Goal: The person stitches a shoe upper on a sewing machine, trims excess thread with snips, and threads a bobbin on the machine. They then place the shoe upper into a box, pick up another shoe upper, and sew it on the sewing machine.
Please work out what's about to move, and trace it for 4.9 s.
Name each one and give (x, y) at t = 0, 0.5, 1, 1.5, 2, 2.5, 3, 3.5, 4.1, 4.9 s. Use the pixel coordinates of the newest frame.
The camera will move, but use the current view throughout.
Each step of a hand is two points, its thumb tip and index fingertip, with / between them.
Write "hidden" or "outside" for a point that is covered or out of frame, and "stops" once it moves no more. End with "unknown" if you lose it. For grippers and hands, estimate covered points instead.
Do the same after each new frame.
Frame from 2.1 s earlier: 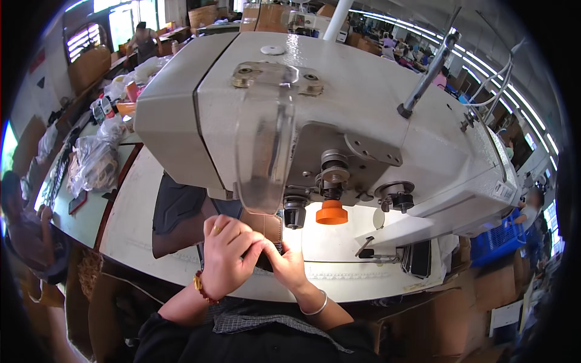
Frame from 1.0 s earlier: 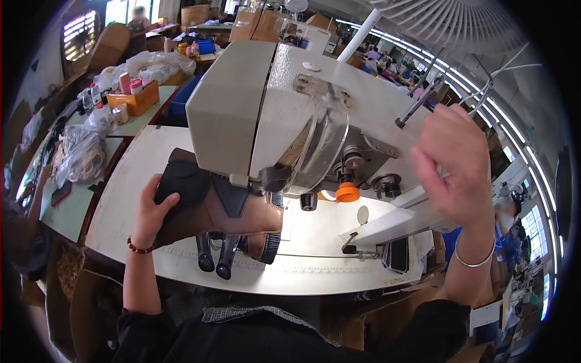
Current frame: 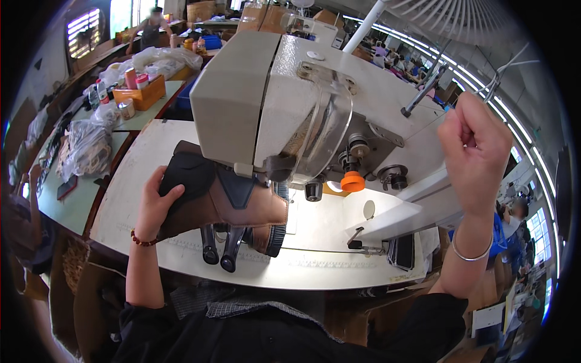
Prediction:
left hand: (183, 188)/(179, 170) (184, 189)/(178, 172) (184, 189)/(179, 172) (182, 189)/(178, 174) (179, 183)/(175, 166) (178, 180)/(175, 164) (181, 175)/(176, 157) stops
right hand: (447, 117)/(463, 133) (461, 81)/(431, 68) (471, 62)/(465, 72) (314, 241)/(316, 227) (261, 218)/(259, 208) (260, 219)/(257, 217) (261, 220)/(257, 214) (297, 225)/(303, 217) (305, 216)/(306, 203) (299, 213)/(292, 199)

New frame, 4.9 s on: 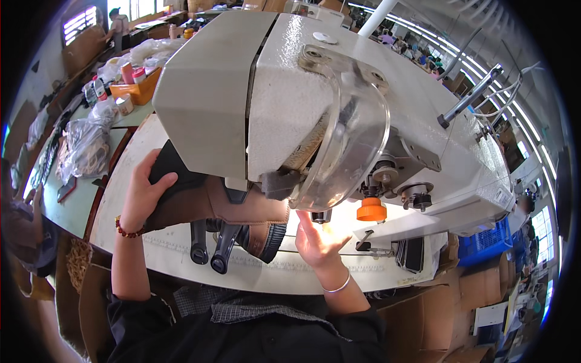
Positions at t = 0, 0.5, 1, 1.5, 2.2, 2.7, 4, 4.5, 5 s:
brown and black shoe upper: (211, 200) (213, 202) (185, 197) (190, 202) (188, 199) (192, 195) (186, 214) (183, 242) (186, 241)
left hand: (175, 174)/(172, 154) (176, 175)/(171, 156) (229, 229)/(229, 202) (258, 237)/(257, 217) (255, 211)/(253, 203) (252, 205)/(255, 192) (232, 242)/(232, 222) (231, 284)/(228, 263) (231, 283)/(229, 264)
right hand: (303, 218)/(295, 204) (260, 244)/(259, 231) (252, 244)/(247, 237) (256, 241)/(248, 231) (256, 237)/(252, 225) (259, 221)/(255, 210) (239, 233)/(232, 235) (303, 262)/(306, 261) (389, 262)/(392, 252)

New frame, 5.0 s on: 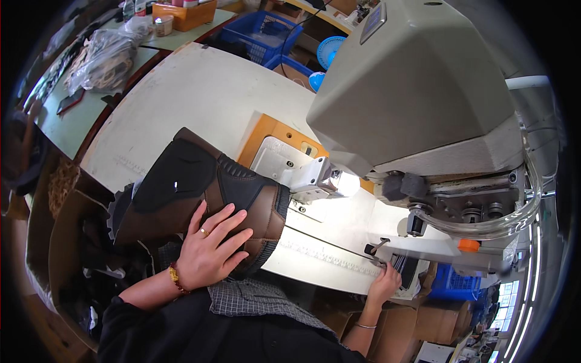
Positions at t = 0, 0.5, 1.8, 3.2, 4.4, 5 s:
brown and black shoe upper: (202, 195) (201, 195) (200, 194) (202, 188) (218, 149) (218, 149)
metal thread snips: (379, 263) (373, 263) (291, 233) hidden hidden hidden
left hand: (240, 255)/(247, 235) (240, 253)/(246, 233) (253, 244)/(254, 221) (257, 267)/(268, 218) (313, 219)/(328, 176) (311, 206)/(322, 176)
right hand: (382, 271)/(388, 263) (373, 268)/(372, 262) (284, 237)/(290, 225) (317, 199)/(338, 182) (349, 195)/(356, 197) (350, 190)/(354, 183)

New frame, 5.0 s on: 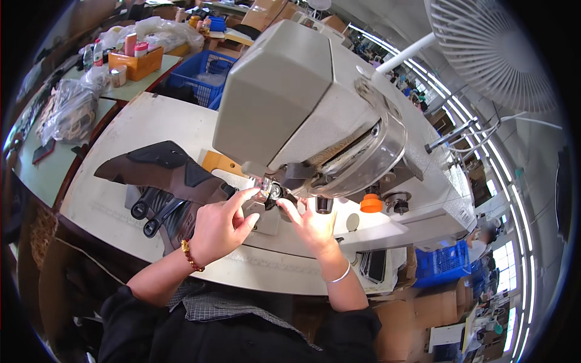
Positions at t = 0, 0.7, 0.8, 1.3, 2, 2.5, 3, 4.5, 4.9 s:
metal thread snips: hidden hidden hidden hidden hidden hidden hidden (366, 306) (343, 295)
bobbin wound with black thread: (400, 207) (400, 207) (400, 207) (400, 207) (400, 207) (400, 207) (400, 207) (371, 281) hidden
empty silver bobbin: (275, 191) (275, 191) (275, 191) hidden hidden (287, 223) hidden (398, 205) (398, 205)
left hand: (255, 219)/(257, 191) (254, 211)/(254, 195) (254, 208)/(256, 199) (261, 199)/(260, 193) (265, 197)/(261, 195) (266, 229)/(281, 215) (255, 260)/(254, 259) (364, 279)/(371, 267) (340, 271)/(348, 264)
right hand: (291, 201)/(293, 194) (281, 203)/(280, 188) (284, 206)/(286, 197) (285, 205)/(288, 195) (281, 209)/(280, 191) (287, 224)/(282, 213) (318, 255)/(319, 244) (355, 278)/(372, 272) (352, 274)/(360, 261)

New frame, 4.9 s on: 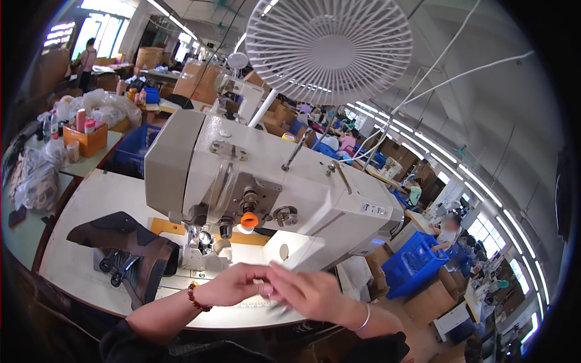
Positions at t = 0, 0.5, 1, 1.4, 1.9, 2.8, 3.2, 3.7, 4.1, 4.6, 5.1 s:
metal thread snips: (280, 307) hidden hidden hidden (305, 229) (323, 227) (348, 202) (377, 173) (304, 228) (300, 234) (252, 291)
left hand: (272, 289)/(278, 282) (274, 246)/(267, 239) (271, 248)/(266, 239) (272, 249)/(268, 243) (271, 257)/(269, 248) (275, 266)/(273, 258) (274, 265)/(272, 259) (278, 262)/(274, 255) (302, 251)/(301, 245) (287, 297)/(288, 292) (223, 298)/(226, 287)
right hand: (284, 289)/(282, 274) (305, 241)/(300, 238) (319, 229)/(310, 223) (310, 234)/(302, 230) (311, 233)/(306, 230) (305, 224)/(304, 219) (359, 172)/(358, 169) (369, 175)/(376, 173) (311, 242)/(315, 226) (304, 245)/(310, 241) (234, 292)/(236, 296)

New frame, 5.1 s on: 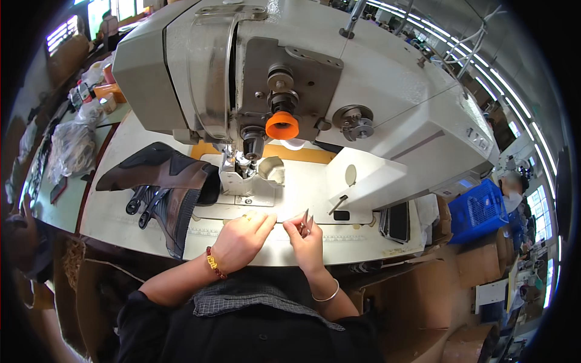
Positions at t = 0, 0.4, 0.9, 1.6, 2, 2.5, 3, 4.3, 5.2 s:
metal thread snips: (306, 223) (285, 239) (293, 229) (289, 231) (293, 223) (289, 214) (295, 218) (274, 184) (300, 190)
bobbin wound with black thread: hidden (272, 221) (272, 229) (264, 220) (255, 216) (265, 238) (272, 218) hidden (259, 163)
left hand: (269, 232)/(274, 219) (268, 220)/(271, 222) (259, 233)/(257, 228) (262, 223)/(263, 209) (249, 212)/(255, 207) (261, 241)/(268, 234) (263, 228)/(274, 229) (114, 269)/(214, 291) (176, 264)/(210, 274)
right hand: (284, 223)/(286, 229) (275, 227)/(278, 228) (275, 229)/(280, 232) (267, 225)/(273, 228) (269, 219)/(275, 220) (273, 215)/(277, 212) (269, 217)/(270, 208) (278, 166)/(259, 157) (286, 193)/(287, 179)

